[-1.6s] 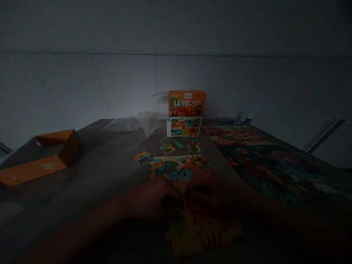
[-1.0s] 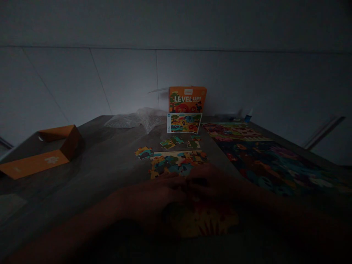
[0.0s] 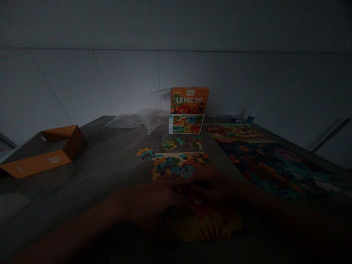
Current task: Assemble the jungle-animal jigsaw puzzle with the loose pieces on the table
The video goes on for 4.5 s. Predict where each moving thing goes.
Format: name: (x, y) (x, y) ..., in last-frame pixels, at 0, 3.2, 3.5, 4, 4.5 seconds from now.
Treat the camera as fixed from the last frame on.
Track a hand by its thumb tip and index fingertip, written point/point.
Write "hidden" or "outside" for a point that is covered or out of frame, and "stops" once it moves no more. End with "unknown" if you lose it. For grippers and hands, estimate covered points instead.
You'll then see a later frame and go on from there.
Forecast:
left hand: (175, 241)/(197, 215) (182, 178)/(175, 182) (170, 164)/(168, 155) (166, 169)/(170, 161) (164, 167)/(170, 158)
right hand: (192, 189)/(187, 191) (186, 211)/(184, 210) (203, 156)/(200, 149) (200, 160)/(201, 157) (202, 160)/(197, 154)

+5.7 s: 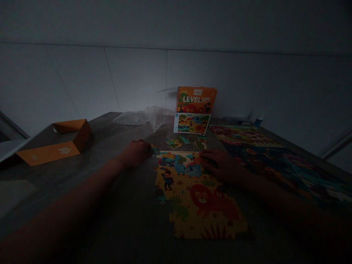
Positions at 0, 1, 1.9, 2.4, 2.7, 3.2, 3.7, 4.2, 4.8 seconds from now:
green and cream puzzle piece: hidden hidden hidden hidden hidden (177, 159) (186, 165) (195, 162) (197, 158)
left hand: (151, 153)/(153, 152) (170, 166)/(169, 158) (168, 161)/(169, 154) (174, 163)/(177, 151) (177, 170)/(184, 159) (176, 174)/(178, 175) (185, 171)/(185, 172) (170, 154)/(174, 151) (166, 160)/(167, 151)
right hand: (203, 164)/(199, 156) (203, 163)/(198, 157) (210, 164)/(205, 152) (210, 161)/(208, 149) (212, 163)/(211, 148) (212, 163)/(216, 150) (195, 163)/(193, 161) (205, 156)/(204, 157) (205, 161)/(203, 160)

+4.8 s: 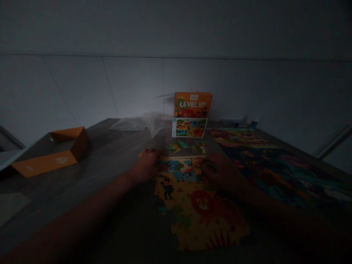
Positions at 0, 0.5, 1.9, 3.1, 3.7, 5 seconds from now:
yellow and blue puzzle piece: hidden hidden (147, 155) (192, 173) (195, 174) (198, 176)
left hand: (165, 165)/(166, 156) (162, 165)/(154, 156) (153, 158)/(145, 156) (185, 195)/(186, 161) (167, 212)/(192, 187) (175, 167)/(173, 156)

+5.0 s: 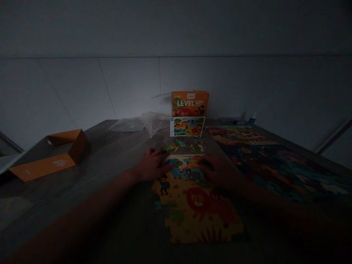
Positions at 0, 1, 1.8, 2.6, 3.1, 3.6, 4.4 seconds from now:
green leafy corner puzzle piece: (171, 148) (162, 150) (153, 150) (151, 151) (149, 150) (184, 177) (184, 178)
left hand: (173, 166)/(172, 156) (165, 157)/(160, 158) (149, 152)/(145, 152) (147, 153)/(144, 150) (153, 153)/(141, 149) (184, 180)/(182, 175) (177, 183)/(184, 173)
right hand: (201, 165)/(198, 165) (201, 165)/(199, 165) (201, 165)/(199, 165) (202, 165)/(199, 166) (201, 165)/(199, 165) (196, 178)/(189, 173) (196, 177)/(187, 170)

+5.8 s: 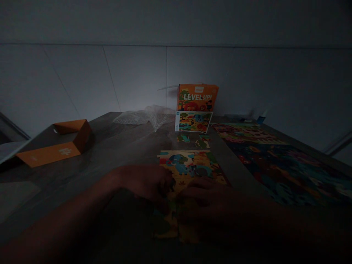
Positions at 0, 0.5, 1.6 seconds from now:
left hand: (170, 218)/(159, 208) (172, 224)/(169, 208) (158, 169)/(158, 159)
right hand: (199, 231)/(180, 222) (199, 230)/(180, 227) (199, 177)/(195, 157)

